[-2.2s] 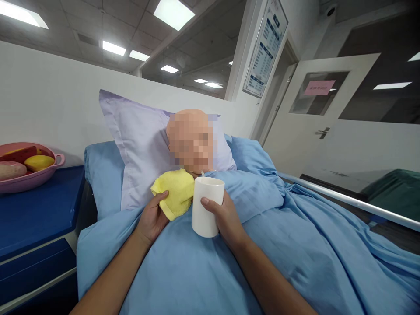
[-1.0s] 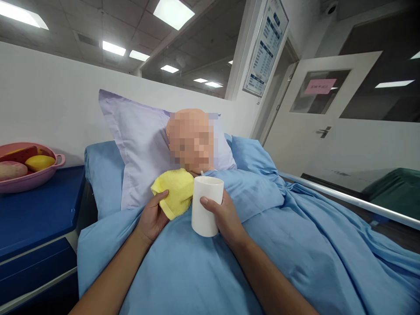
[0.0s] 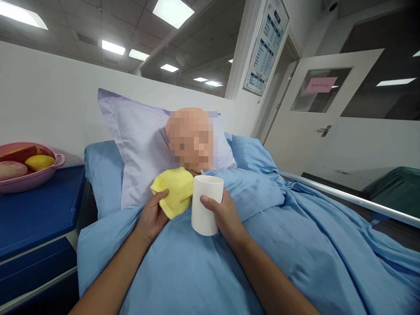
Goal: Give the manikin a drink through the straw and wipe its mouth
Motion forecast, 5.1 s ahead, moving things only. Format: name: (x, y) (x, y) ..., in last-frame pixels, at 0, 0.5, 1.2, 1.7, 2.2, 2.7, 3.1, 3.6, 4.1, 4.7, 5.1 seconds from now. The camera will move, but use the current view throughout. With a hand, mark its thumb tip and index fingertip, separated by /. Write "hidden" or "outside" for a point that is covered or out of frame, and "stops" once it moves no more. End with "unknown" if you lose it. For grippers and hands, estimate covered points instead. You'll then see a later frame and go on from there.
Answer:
right hand: (199, 195)/(201, 185) (201, 194)/(202, 185) (202, 194)/(203, 185) (201, 194)/(202, 186) (202, 194)/(203, 185) (201, 194)/(203, 185) (202, 193)/(202, 185) (202, 195)/(203, 185) (203, 193)/(203, 185) (206, 190)/(205, 182) (207, 190)/(206, 181)

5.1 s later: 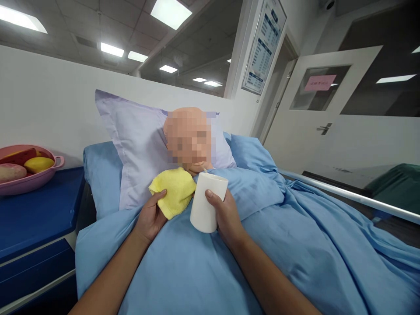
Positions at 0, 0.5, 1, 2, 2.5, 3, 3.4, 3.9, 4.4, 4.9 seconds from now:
yellow cloth: (173, 192) (173, 192) (174, 190) (201, 163) (200, 158) (197, 168) (198, 147) (196, 167) (206, 148) (196, 168)
white cup with straw: (208, 202) (209, 202) (209, 201) (219, 197) stops
left hand: (168, 189)/(171, 180) (168, 189)/(171, 179) (168, 189)/(172, 180) (205, 177)/(216, 169) (200, 174)/(214, 163) (205, 185)/(213, 183) (202, 166)/(213, 167) (201, 183)/(209, 185) (210, 169)/(220, 166) (200, 183)/(207, 182)
right hand: (205, 189)/(204, 180) (206, 189)/(205, 181) (204, 189)/(204, 181) (223, 179)/(219, 177) (224, 178)/(219, 175) (230, 177)/(221, 176) (229, 176)/(218, 176) (228, 177)/(219, 176) stops

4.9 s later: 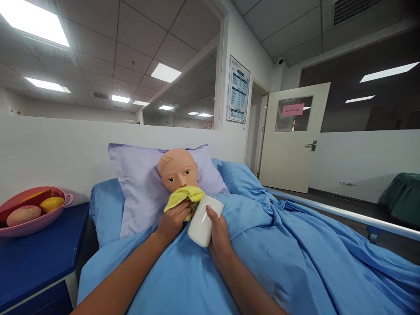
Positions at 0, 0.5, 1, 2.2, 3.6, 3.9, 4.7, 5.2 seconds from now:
yellow cloth: (185, 198) (187, 185) (183, 200) (171, 211) (170, 225) (168, 226) stops
white cup with straw: (205, 220) (204, 221) (205, 221) (201, 224) (194, 230) stops
left hand: (189, 211)/(195, 210) (194, 197)/(199, 196) (188, 211)/(195, 213) (166, 212)/(168, 210) (156, 215)/(164, 211) stops
right hand: (206, 204)/(204, 203) (206, 205)/(204, 202) (205, 205)/(203, 203) (200, 209)/(201, 207) (192, 223)/(191, 219) (194, 216)/(198, 207) (198, 214)/(202, 205) (196, 213)/(203, 202)

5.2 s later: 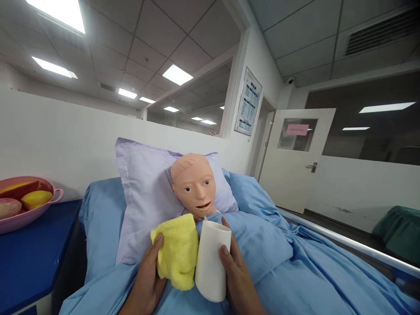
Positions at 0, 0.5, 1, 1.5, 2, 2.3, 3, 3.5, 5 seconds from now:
right hand: (221, 239)/(222, 222) (223, 241)/(219, 225) (221, 242)/(221, 225) (219, 242)/(219, 225) (218, 247)/(220, 227) (215, 248)/(218, 225) (215, 248)/(216, 226) (213, 251)/(220, 227) (210, 251)/(208, 233)

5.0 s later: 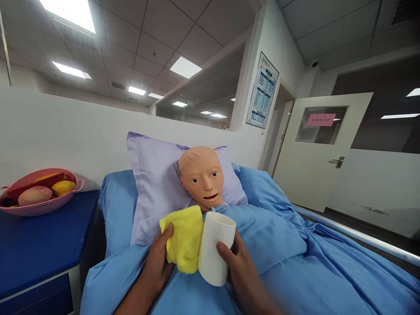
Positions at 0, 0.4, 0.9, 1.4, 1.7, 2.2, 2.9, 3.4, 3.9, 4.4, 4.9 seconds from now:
yellow cloth: (183, 237) (183, 237) (184, 237) (184, 237) (184, 238) (190, 235) (215, 192) (209, 206) (229, 182) (221, 202) (229, 187)
white cup with straw: (217, 248) (217, 247) (218, 246) (217, 246) (218, 247) (221, 246) (237, 247) (232, 245) stops
left hand: (176, 224)/(182, 218) (176, 223)/(182, 217) (176, 224)/(181, 218) (176, 224)/(182, 219) (176, 225)/(181, 219) (194, 235)/(189, 224) (223, 207)/(235, 200) (213, 223)/(224, 217) (225, 197)/(237, 192) (219, 223)/(232, 220) (229, 204)/(236, 202)
right hand: (216, 238)/(216, 223) (218, 237)/(217, 222) (220, 234)/(217, 222) (221, 233)/(217, 221) (222, 233)/(217, 220) (227, 232)/(222, 222) (247, 226)/(237, 221) (243, 225)/(234, 220) stops

